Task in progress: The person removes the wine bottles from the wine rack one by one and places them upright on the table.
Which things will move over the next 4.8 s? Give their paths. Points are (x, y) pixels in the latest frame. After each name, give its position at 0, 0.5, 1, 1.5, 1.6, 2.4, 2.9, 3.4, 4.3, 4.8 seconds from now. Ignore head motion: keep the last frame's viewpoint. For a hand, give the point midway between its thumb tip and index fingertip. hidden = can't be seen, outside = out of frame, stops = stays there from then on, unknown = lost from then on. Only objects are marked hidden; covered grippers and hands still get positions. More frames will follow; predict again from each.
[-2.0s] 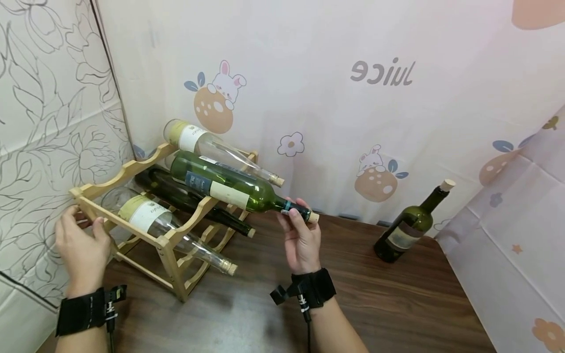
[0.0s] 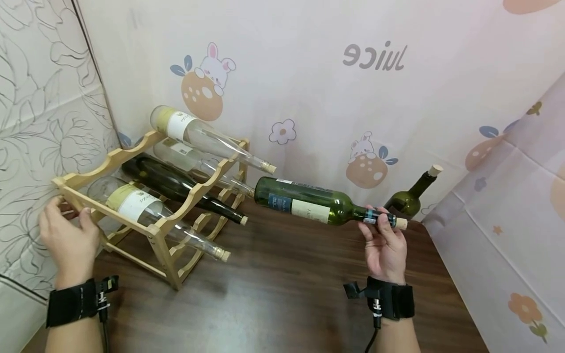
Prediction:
green wine bottle with cream and blue label: (320, 207) (340, 203) (352, 197) (358, 197) (360, 197) (363, 206) (364, 204) (361, 200) stops
right hand: (391, 214) (406, 203) (406, 186) (401, 178) (400, 177) (393, 176) (395, 171) (387, 164) (392, 165) (392, 164)

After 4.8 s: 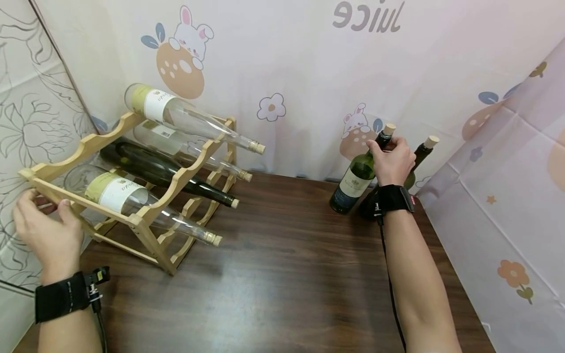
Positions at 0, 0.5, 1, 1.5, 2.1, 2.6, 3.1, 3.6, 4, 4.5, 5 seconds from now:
right hand: (388, 140) (388, 140) (387, 141) (388, 141) (389, 140) (393, 138) (392, 132) (358, 137) (339, 143) (314, 148) (293, 145)

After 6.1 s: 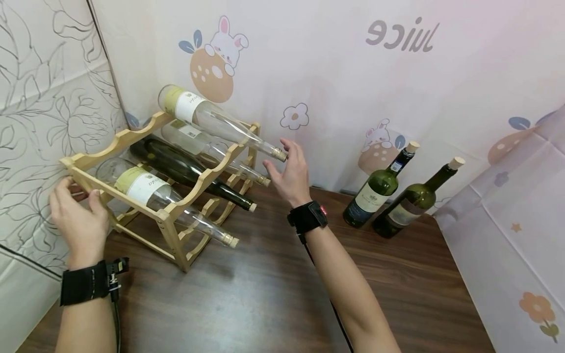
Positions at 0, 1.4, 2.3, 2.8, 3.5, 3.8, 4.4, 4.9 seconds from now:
clear wine bottle with white and yellow label: (214, 119) (214, 120) (217, 121) (223, 125) (232, 125) (237, 127) (250, 132) (258, 137)
right hand: (281, 150) (276, 145) (278, 142) (284, 144) (298, 150) (304, 152) (318, 156) (326, 159)

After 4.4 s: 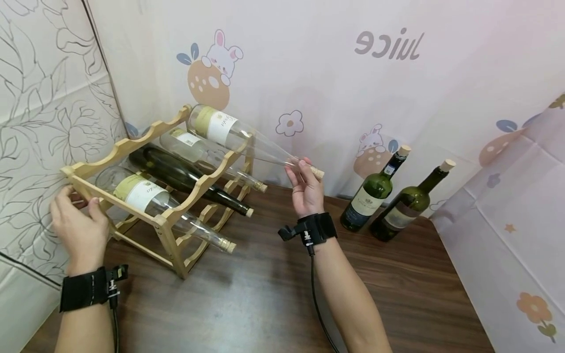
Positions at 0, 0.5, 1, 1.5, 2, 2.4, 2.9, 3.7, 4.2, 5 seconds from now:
clear wine bottle with white and yellow label: (245, 138) (253, 143) (263, 146) (273, 151) (287, 155) (302, 158) (321, 160) (336, 172) (341, 188) (364, 205)
right hand: (312, 161) (320, 163) (331, 169) (343, 172) (358, 174) (377, 174) (396, 174) (410, 173) (409, 172) (423, 173)

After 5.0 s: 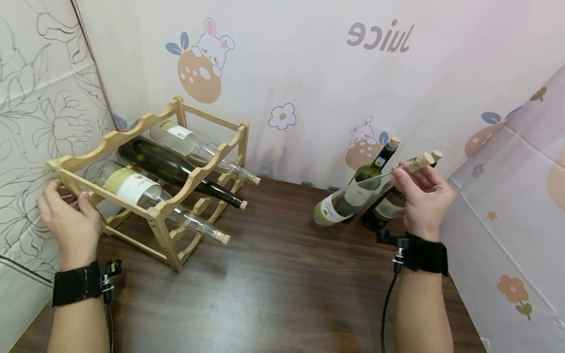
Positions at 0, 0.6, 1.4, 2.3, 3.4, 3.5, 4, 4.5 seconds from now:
clear wine bottle with white and yellow label: (357, 196) (374, 205) (398, 214) (407, 221) stops
right hand: (413, 164) (426, 168) (446, 175) (454, 180) (457, 179) (455, 180) (456, 181) (451, 180)

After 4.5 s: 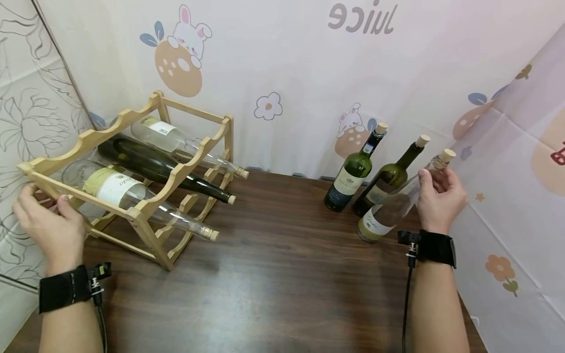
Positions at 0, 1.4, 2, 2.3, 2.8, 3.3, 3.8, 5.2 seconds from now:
clear wine bottle with white and yellow label: (133, 194) (133, 194) (133, 194) (133, 194) (133, 194) (134, 191) (137, 193) (146, 199)
right hand: (439, 165) (395, 182) (280, 202) (252, 210) (218, 222) (205, 228) (209, 230) (209, 231)

